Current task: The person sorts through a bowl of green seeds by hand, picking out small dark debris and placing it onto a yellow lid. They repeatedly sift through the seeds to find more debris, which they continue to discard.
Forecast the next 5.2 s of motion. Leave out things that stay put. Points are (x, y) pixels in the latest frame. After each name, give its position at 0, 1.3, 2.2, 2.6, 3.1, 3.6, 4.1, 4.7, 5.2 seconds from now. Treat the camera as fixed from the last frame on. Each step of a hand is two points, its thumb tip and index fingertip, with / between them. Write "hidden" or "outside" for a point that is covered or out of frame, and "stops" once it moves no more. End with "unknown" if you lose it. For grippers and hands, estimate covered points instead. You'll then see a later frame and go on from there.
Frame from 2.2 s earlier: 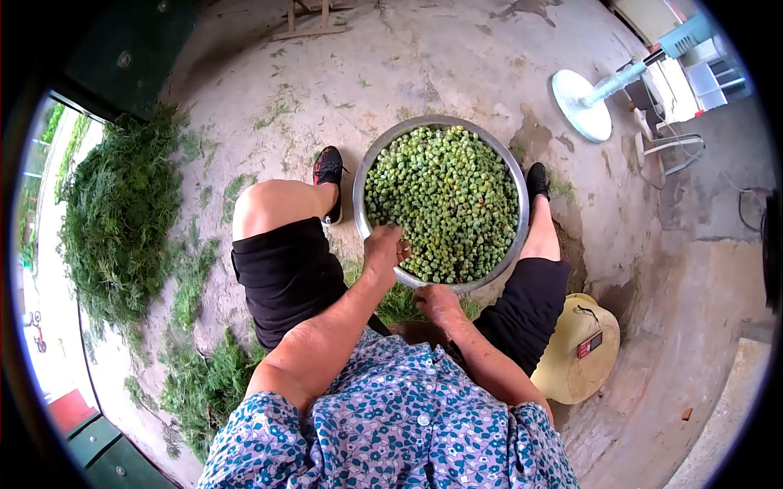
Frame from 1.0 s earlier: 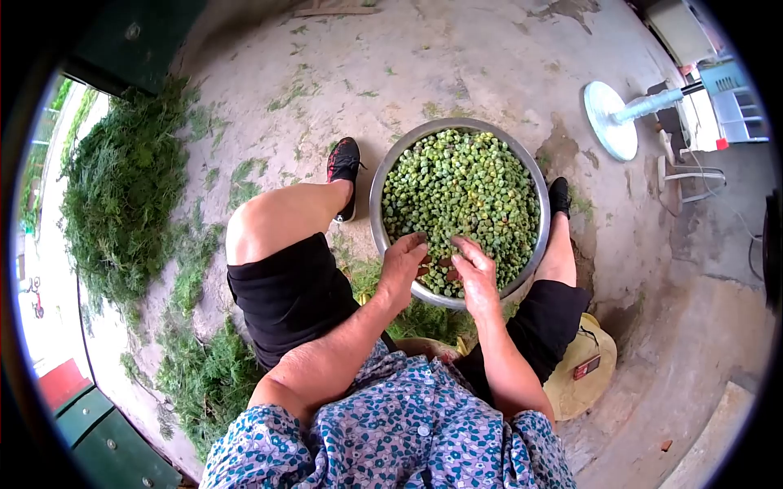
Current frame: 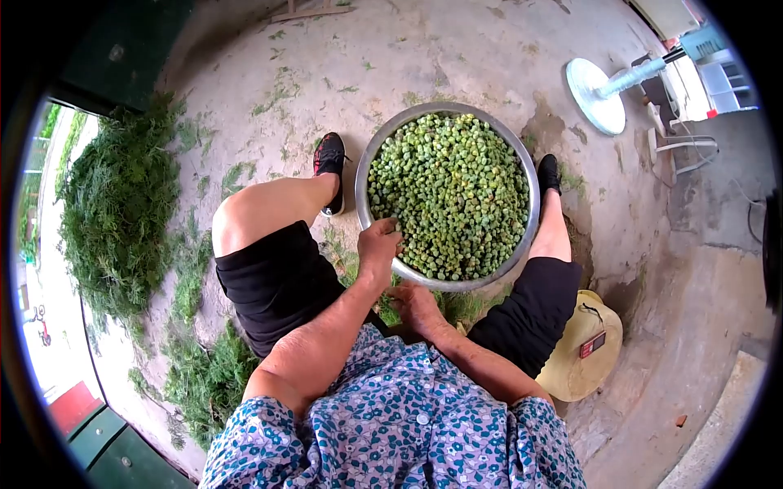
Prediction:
small dark debris bit: hidden hidden hidden hidden hidden (430, 215) (427, 217) (424, 236) hidden
left hand: (397, 235)/(397, 222) (404, 229)/(406, 225) (409, 237)/(412, 234) (411, 238)/(415, 234) (412, 238)/(415, 234) (404, 225)/(406, 218) (424, 220)/(424, 213) (419, 240)/(416, 236) (392, 231)/(389, 222)
right hand: (395, 302)/(389, 296) (420, 214)/(419, 212) (422, 209)/(421, 203) (423, 216)/(419, 207) (420, 219)/(420, 214) (428, 212)/(425, 212) (434, 221)/(431, 215) (428, 239)/(432, 237) (404, 291)/(396, 288)

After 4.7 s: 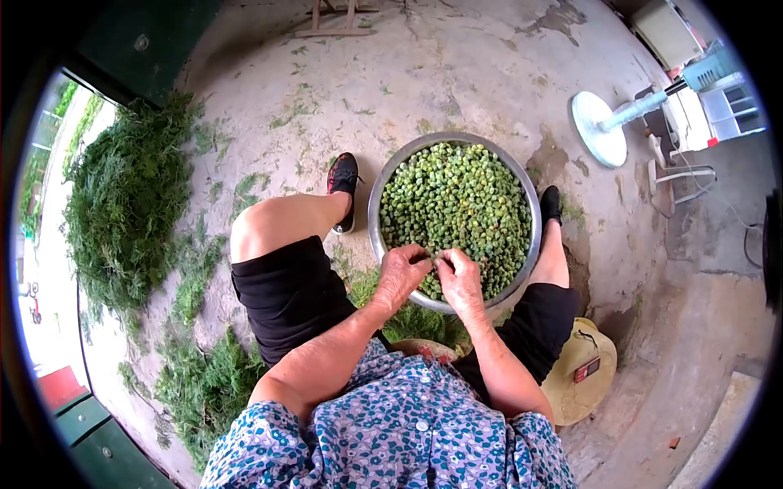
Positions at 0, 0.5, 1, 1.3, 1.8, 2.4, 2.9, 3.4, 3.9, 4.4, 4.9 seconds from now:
small dark debris bit: hidden hidden hidden hidden hidden hidden (435, 261) (439, 262) (429, 276) hidden hidden
left hand: (430, 261)/(427, 257) (403, 252)/(401, 243) (388, 258)/(387, 250) (392, 258)/(392, 251) (405, 256)/(406, 249) (404, 257)/(407, 250) (402, 260)/(404, 253) (408, 258)/(409, 254) (420, 252)/(424, 248) (409, 245)/(406, 238) (400, 250)/(399, 245)
right hand: (437, 261)/(442, 259) (410, 309)/(403, 306) (448, 292)/(460, 281) (446, 274)/(466, 264) (438, 228)/(457, 230) (462, 204)/(473, 189) (427, 262)/(435, 265) (430, 261)/(431, 261) (431, 281)/(433, 279) (414, 314)/(417, 309) (440, 294)/(443, 288)

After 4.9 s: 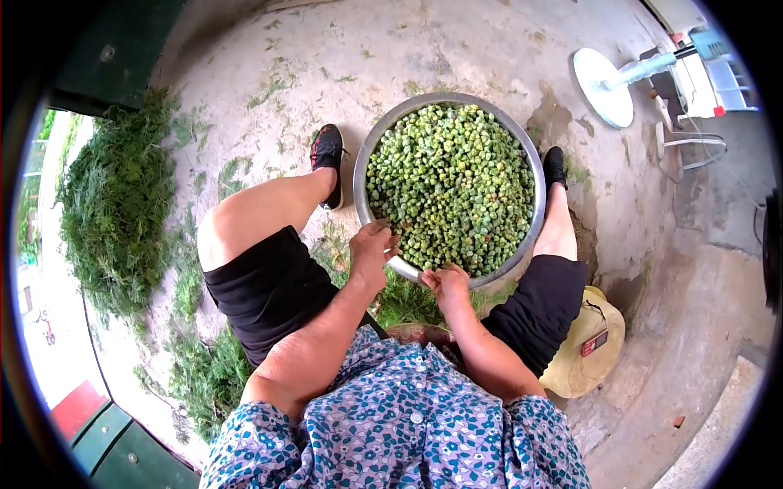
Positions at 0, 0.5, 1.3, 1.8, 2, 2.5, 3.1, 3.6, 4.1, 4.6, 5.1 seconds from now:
left hand: (387, 229)/(387, 223) (391, 232)/(391, 227) (396, 228)/(399, 223) (390, 227)/(391, 221) (391, 227)/(392, 221) (392, 231)/(392, 226) (394, 233)/(395, 227) (395, 218)/(384, 215) (386, 209)/(373, 216) (388, 199)/(382, 211) (392, 202)/(385, 211)
right hand: (437, 270)/(441, 262) (421, 250)/(433, 242) (454, 203)/(450, 205) (483, 197)/(487, 178) (475, 246)/(470, 242) (442, 253)/(452, 247) (440, 246)/(439, 246) (444, 247)/(442, 246) (460, 237)/(465, 236) (465, 228)/(465, 236) (471, 226)/(465, 229)

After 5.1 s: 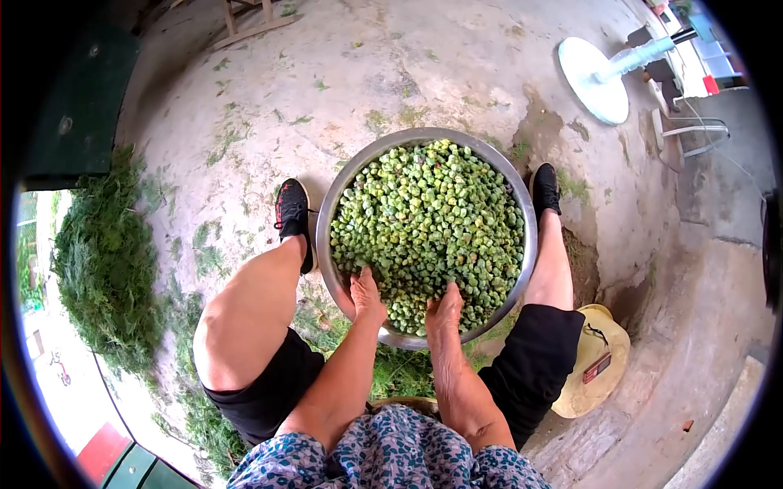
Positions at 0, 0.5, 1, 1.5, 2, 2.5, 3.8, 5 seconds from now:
pile of green seeds: (427, 232) (425, 232) (426, 232) (426, 231) (426, 232) (425, 232) (429, 234) (428, 251)
left hand: (363, 267)/(359, 271) (365, 263)/(363, 262) (359, 265)/(362, 260) (361, 264)/(364, 257) (364, 258)/(374, 255) (364, 257)/(376, 257) (397, 256)/(406, 256) (396, 272)/(400, 269)
right hand: (452, 282)/(447, 283) (455, 281)/(447, 279) (456, 280)/(447, 277) (456, 277)/(447, 269) (449, 282)/(445, 272) (446, 281)/(443, 268) (449, 282)/(446, 267) (451, 297)/(452, 271)

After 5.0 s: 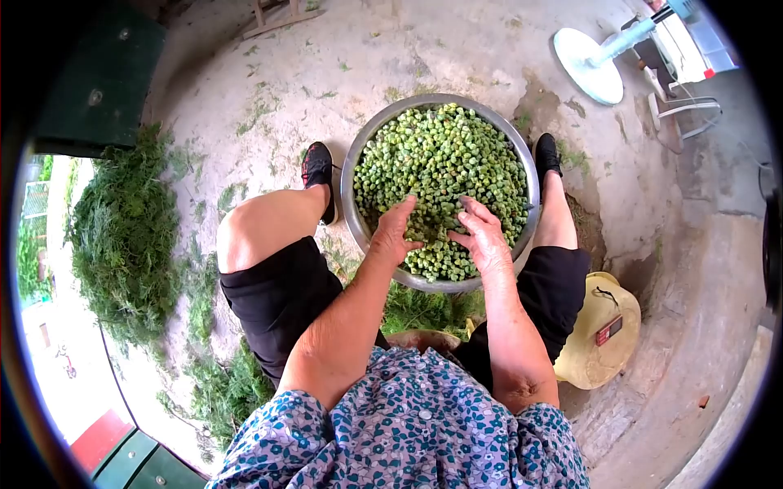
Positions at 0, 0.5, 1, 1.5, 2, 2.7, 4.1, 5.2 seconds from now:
small dark debris bit: hidden hidden hidden (429, 239) (468, 253) hidden hidden hidden
left hand: (413, 193)/(416, 202) (409, 185)/(408, 186) (400, 114)/(402, 112) (407, 100)/(411, 99) (463, 262)/(468, 248) (431, 261)/(433, 250) unknown
right hand: (462, 214)/(462, 198) (474, 229)/(470, 217) (405, 268)/(409, 269) (429, 238)/(426, 234) (478, 254)/(472, 246) (433, 310)/(433, 310) (438, 312)/(430, 304) (438, 310)/(431, 302)

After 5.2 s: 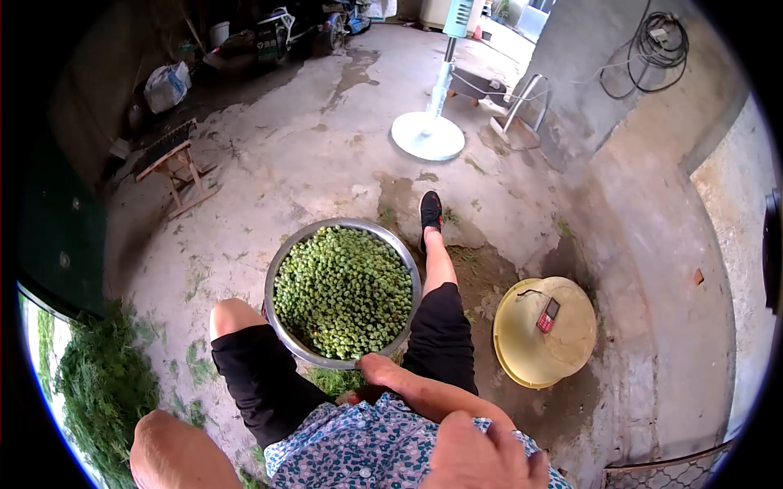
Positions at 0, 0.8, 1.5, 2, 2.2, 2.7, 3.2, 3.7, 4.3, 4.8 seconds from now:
small dark debris bit: hidden hidden hidden (345, 274) (344, 274) (292, 262) (321, 335) hidden hidden hidden
left hand: (498, 463)/(497, 430) (352, 356)/(355, 337) (207, 237)/(214, 236) (212, 232)/(219, 231) (228, 237)/(234, 235) (286, 265)/(289, 258) (276, 310)/(284, 306) (265, 283)/(270, 274) (248, 257)/(252, 247) (249, 257)/(252, 247)
right hand: (365, 371)/(360, 369) (353, 374)/(352, 373) (343, 285)/(337, 278) (346, 276)/(345, 275) (345, 273)/(345, 273) (295, 263)/(295, 264) (326, 338)/(318, 335) (346, 358)/(339, 355) (341, 313)/(334, 288) (323, 322)/(313, 301)

